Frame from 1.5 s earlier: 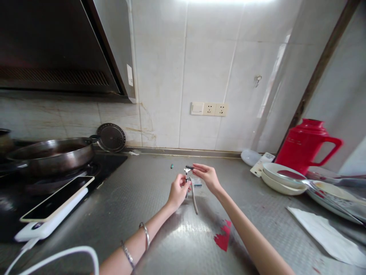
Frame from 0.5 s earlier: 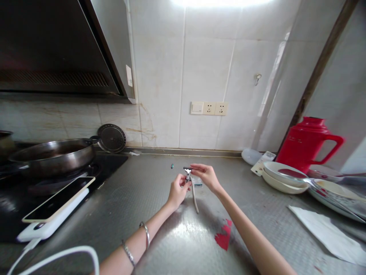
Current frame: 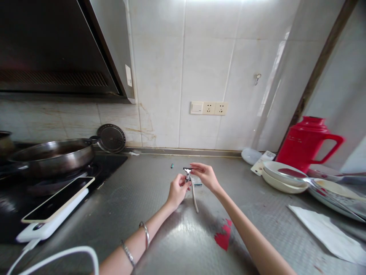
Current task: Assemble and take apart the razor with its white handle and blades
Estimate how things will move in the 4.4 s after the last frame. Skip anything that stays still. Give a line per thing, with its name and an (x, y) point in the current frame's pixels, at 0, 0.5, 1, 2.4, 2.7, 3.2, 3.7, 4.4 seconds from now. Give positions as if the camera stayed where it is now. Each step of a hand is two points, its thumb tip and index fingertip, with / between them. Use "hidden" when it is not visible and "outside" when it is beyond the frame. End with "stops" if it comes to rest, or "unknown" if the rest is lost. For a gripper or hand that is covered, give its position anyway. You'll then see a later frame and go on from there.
black and silver razor: (188, 176) (187, 177) (182, 174) (186, 184) stops
left hand: (192, 182)/(188, 181) (192, 181)/(187, 180) (184, 172)/(186, 171) (171, 171)/(174, 170) (172, 172)/(175, 172) (183, 183)/(182, 187) (189, 194)/(184, 199) (181, 179)/(178, 183)
right hand: (191, 171)/(189, 165) (191, 171)/(189, 165) (194, 170)/(192, 169) (188, 189)/(190, 191) (188, 189)/(190, 191) (204, 176)/(206, 182) (200, 184)/(198, 174) (199, 187)/(198, 176)

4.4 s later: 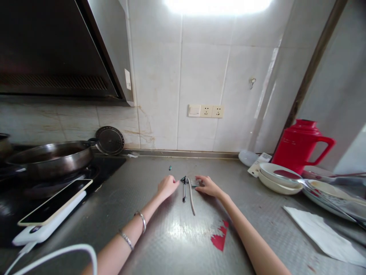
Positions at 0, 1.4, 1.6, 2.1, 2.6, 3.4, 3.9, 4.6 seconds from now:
green razor blade cartridge: (170, 168) (173, 165) (177, 164) (185, 175) (185, 178) (180, 175) (184, 176) (195, 183)
left hand: (178, 181)/(176, 185) (172, 166)/(172, 167) (176, 166)/(177, 166) (181, 178)/(183, 177) (182, 182)/(183, 181) (182, 176)/(182, 177) (183, 179)/(182, 177) (182, 180)/(181, 180)
right hand: (197, 188)/(195, 178) (202, 180)/(198, 178) (199, 176)/(196, 175) (189, 176)/(187, 173) (188, 178)/(186, 175) (186, 179)/(185, 176) (188, 179)/(186, 178) (199, 183)/(198, 183)

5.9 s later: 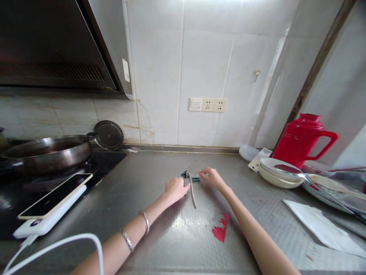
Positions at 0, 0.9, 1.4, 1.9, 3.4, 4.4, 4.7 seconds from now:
black and silver razor: (185, 180) (187, 170) (200, 171) (232, 178) (236, 182) stops
curved white razor handle: (192, 191) (192, 191) (192, 191) (192, 191) (204, 173) (243, 186) (244, 187)
left hand: (189, 184)/(181, 188) (189, 179)/(186, 181) (194, 182)/(189, 188) (195, 190)/(190, 192) (207, 185)/(202, 185) (194, 180)/(195, 171) (195, 181)/(195, 173)
right hand: (200, 174)/(199, 174) (189, 170)/(188, 173) (199, 168)/(197, 170) (232, 178)/(231, 180) (201, 175)/(201, 173) (240, 181)/(239, 183) (241, 177)/(241, 178)

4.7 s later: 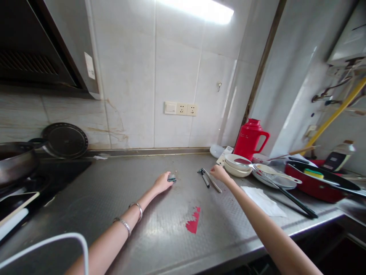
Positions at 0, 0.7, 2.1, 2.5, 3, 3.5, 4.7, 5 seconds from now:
green razor blade cartridge: (172, 179) (183, 184) (216, 177) stops
clear plastic blade case: (172, 178) (183, 184) (215, 177) stops
left hand: (171, 182)/(172, 175) (183, 191)/(185, 175) (160, 183)/(162, 181) (160, 184)/(162, 182) (149, 183)/(151, 181) (120, 189)/(120, 185) stops
right hand: (211, 173)/(211, 174) (188, 194)/(182, 180) (220, 181)/(214, 173) (221, 180)/(216, 170) (201, 173)/(198, 169) (181, 182)/(182, 179) (192, 178)/(190, 173) (208, 177)/(207, 178)

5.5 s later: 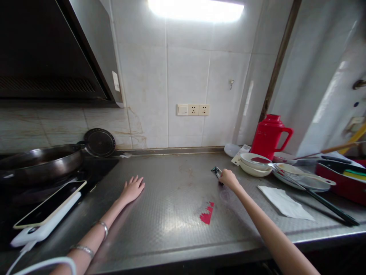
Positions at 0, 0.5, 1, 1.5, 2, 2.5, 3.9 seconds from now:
black and silver razor: (218, 175) (216, 173) (190, 166) (179, 169) (168, 177) stops
curved white razor handle: (227, 180) (227, 180) (227, 180) (227, 180) (227, 180) hidden (200, 176)
left hand: (144, 183)/(142, 178) (149, 171)/(151, 170) (187, 167)/(185, 173) (184, 170)/(182, 178) (169, 176)/(167, 179) (170, 177)/(168, 180) (170, 179)/(168, 182)
right hand: (223, 179)/(221, 178) (221, 178)/(220, 178) (196, 173)/(194, 173) (186, 177)/(186, 179) (201, 175)/(200, 173) (216, 175)/(215, 173) (200, 175)/(202, 181)

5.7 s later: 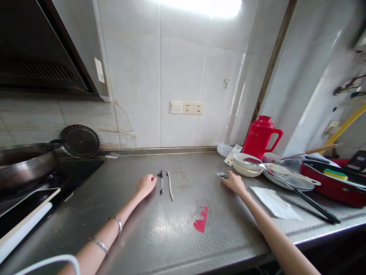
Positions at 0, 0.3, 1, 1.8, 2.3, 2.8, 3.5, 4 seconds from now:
green razor blade cartridge: (224, 176) (214, 175) (191, 175) (177, 179) stops
clear plastic blade case: (222, 175) (213, 175) (190, 174) (176, 178) stops
left hand: (155, 177)/(154, 183) (155, 177)/(154, 184) (155, 178)/(155, 184) (155, 179)/(155, 183) (157, 181)/(157, 185) (151, 177)/(151, 181) (148, 179)/(145, 174) (148, 179)/(145, 174)

